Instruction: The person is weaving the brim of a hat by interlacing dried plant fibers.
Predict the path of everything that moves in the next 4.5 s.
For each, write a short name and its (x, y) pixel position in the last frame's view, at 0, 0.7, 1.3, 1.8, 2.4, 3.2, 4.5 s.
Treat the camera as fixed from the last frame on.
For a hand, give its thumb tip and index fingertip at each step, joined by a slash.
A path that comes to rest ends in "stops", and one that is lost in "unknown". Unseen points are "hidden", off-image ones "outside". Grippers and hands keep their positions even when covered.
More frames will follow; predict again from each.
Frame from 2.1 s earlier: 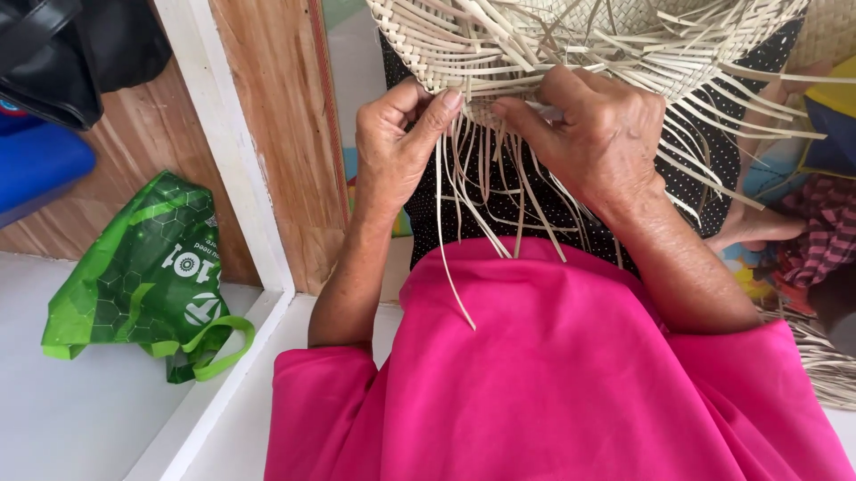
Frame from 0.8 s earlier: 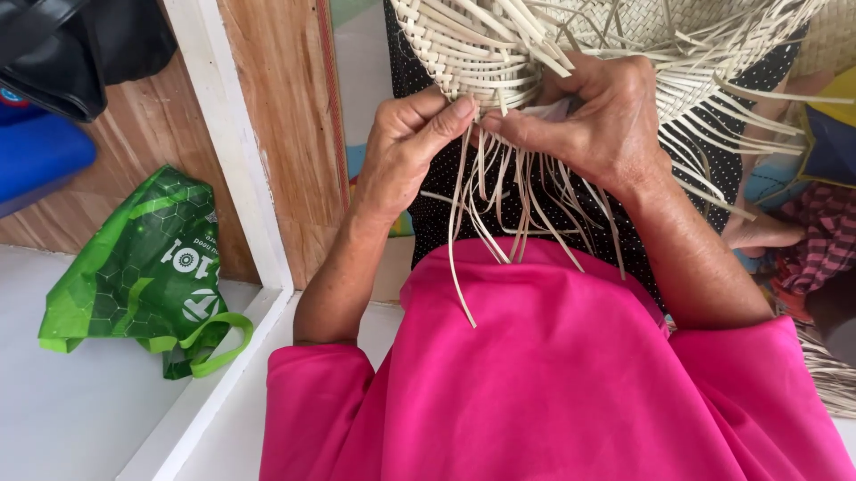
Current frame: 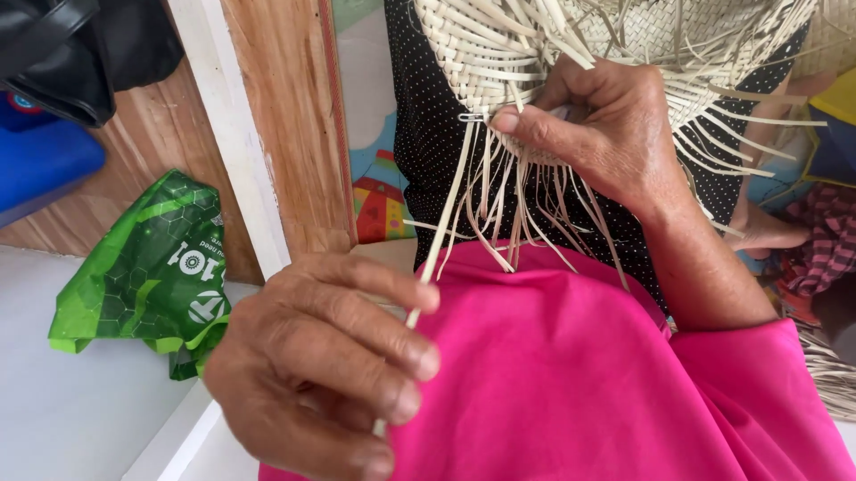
woven straw hat: (613, 33) (604, 34) (615, 26) (586, 9) (583, 31) (588, 21) outside
small metal weaving tool: (515, 118) (512, 121) (545, 121) (546, 111) (740, 120) (550, 111) (544, 113)
left hand: (400, 453)/(384, 472) (457, 142)/(443, 118) (492, 129)/(458, 74) (471, 129)/(465, 118) (448, 113)/(440, 113) (460, 124)/(457, 112) (461, 89)/(470, 133)
right hand: (504, 121)/(535, 132) (499, 124)/(533, 134) (505, 122)/(557, 125) (489, 126)/(573, 94) (668, 129)/(751, 126) (504, 103)/(562, 104) (490, 106)/(537, 118)

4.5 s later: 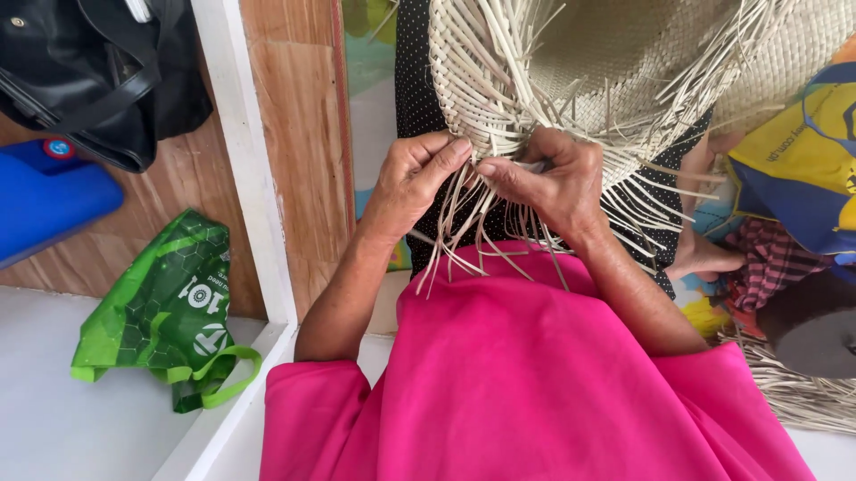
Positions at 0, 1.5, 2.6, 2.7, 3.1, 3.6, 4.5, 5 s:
woven straw hat: (588, 60) (606, 83) (598, 82) (595, 83) (577, 87) (579, 82) (576, 81) (570, 85)
small metal weaving tool: (524, 167) (519, 159) (542, 168) (540, 167) (680, 174) (549, 145) (502, 171) (516, 159)
left hand: (460, 149)/(467, 182) (448, 161)/(460, 149) (486, 169)/(481, 147) (480, 168)/(480, 155) (463, 149)/(465, 143) (459, 145)/(460, 151) (451, 134)/(458, 131) (452, 132)/(456, 140)
right hand: (481, 161)/(519, 171) (497, 164)/(517, 173) (506, 163)/(553, 169) (498, 164)/(553, 165) (626, 159)/(677, 180) (518, 133)/(561, 153) (480, 168)/(504, 174) (495, 156)/(521, 168)

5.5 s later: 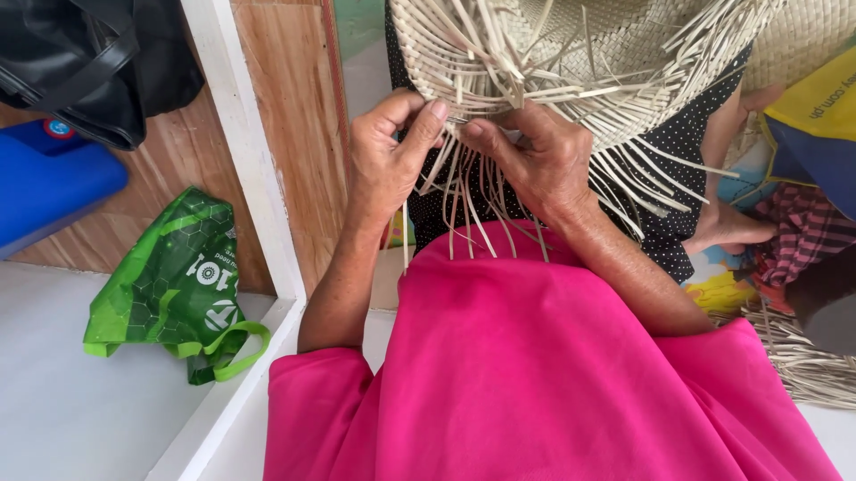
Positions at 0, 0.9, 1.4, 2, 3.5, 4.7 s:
woven straw hat: (572, 37) (573, 43) (564, 42) (567, 37) (576, 45) outside
left hand: (441, 114)/(442, 119) (446, 111)/(438, 127) (431, 111)/(448, 134) (436, 128)/(438, 162) (449, 142)/(442, 123) (434, 127)/(422, 140)
right hand: (473, 128)/(499, 138) (487, 123)/(516, 142) (484, 121)/(509, 136) (472, 142)/(497, 146) (484, 138)/(505, 147) (533, 138)/(593, 128)

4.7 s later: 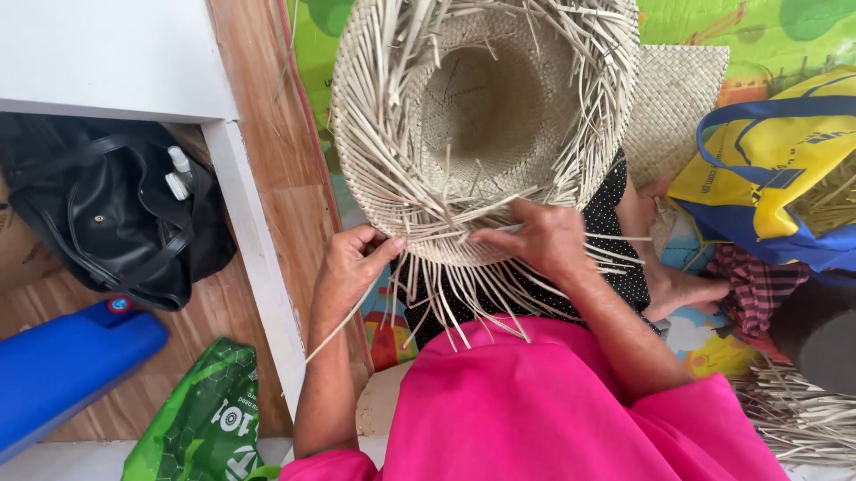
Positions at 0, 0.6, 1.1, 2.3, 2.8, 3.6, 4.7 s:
woven straw hat: (484, 114) (482, 108) (475, 105) (470, 91) (477, 149) (479, 154) (480, 155)
small metal weaving tool: hidden (490, 265) (466, 254) (457, 265) (481, 236) (463, 232) hidden
left hand: (402, 243)/(396, 253) (408, 247)/(404, 251) (396, 242)/(396, 246) (399, 235)/(396, 231) (399, 235)/(404, 226) (396, 227)/(404, 236) (401, 229)/(413, 239)
right hand: (475, 240)/(517, 228) (475, 277)/(499, 271) (447, 264)/(472, 259) (453, 278)/(464, 263) (468, 240)/(464, 234) (439, 228)/(457, 230) (437, 226)/(452, 231)

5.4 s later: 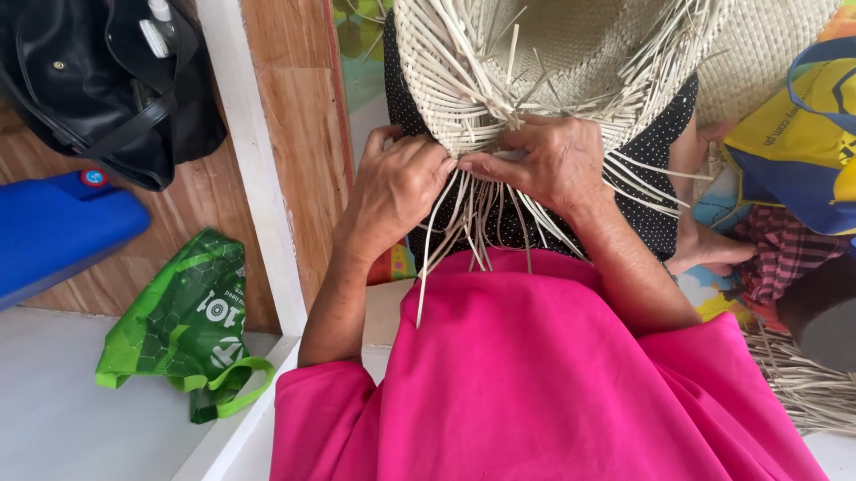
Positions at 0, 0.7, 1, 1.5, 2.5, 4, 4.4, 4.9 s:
woven straw hat: (555, 47) (559, 52) (556, 18) outside outside outside outside outside
black leather handbag: (114, 77) (114, 77) (114, 77) (114, 77) (114, 77) (114, 77) (114, 77) outside
left hand: (449, 155)/(444, 161) (461, 156)/(466, 170) (377, 143)/(378, 126) (332, 157)/(330, 149) (384, 132)/(374, 121) (349, 143)/(325, 87) (175, 66)/(50, 64) (77, 81)/(15, 134)
right hand: (468, 161)/(506, 156) (477, 145)/(506, 156) (478, 127)/(494, 133) (509, 128)/(513, 127) (512, 141)/(526, 158) (492, 151)/(497, 149) (506, 142)/(513, 144) (516, 128)/(523, 128)

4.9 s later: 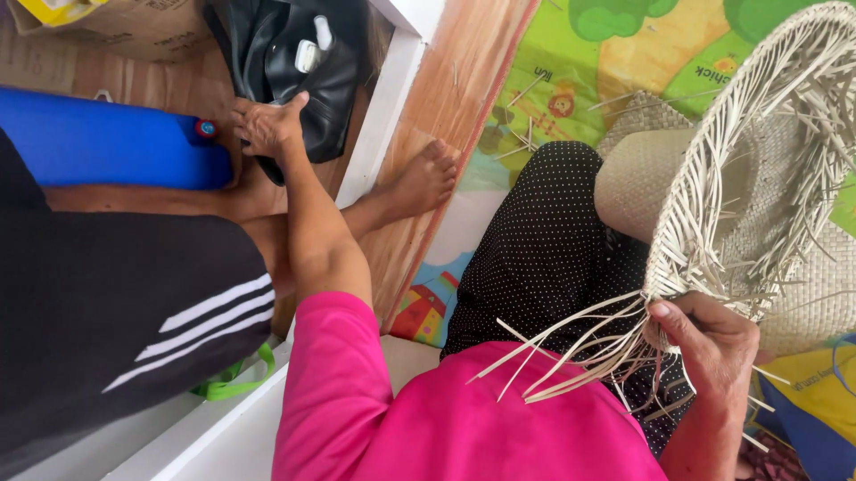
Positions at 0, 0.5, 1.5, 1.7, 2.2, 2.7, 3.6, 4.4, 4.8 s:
woven straw hat: (742, 174) (768, 191) (645, 226) (659, 191) (705, 217) (708, 208) (769, 322) (703, 303) (730, 309)
black leather handbag: (292, 77) (314, 65) (370, 379) (322, 415) (314, 440) (302, 415) (341, 363) stops
left hand: (304, 93)/(238, 104) (316, 97)/(297, 96) (348, 385)/(332, 364) (319, 442)/(287, 418) (338, 402)/(254, 379) (300, 368)/(268, 380) (537, 355)/(549, 353) (609, 350)/(630, 361) (627, 407)/(616, 400)
right hand: (656, 306)/(659, 308) (655, 331)/(656, 336) (695, 315)/(689, 320) (714, 268)/(708, 278) (710, 295)/(708, 308) (712, 293)/(711, 301) (630, 401)/(637, 400) (632, 368)/(642, 378) (633, 363)/(636, 373)

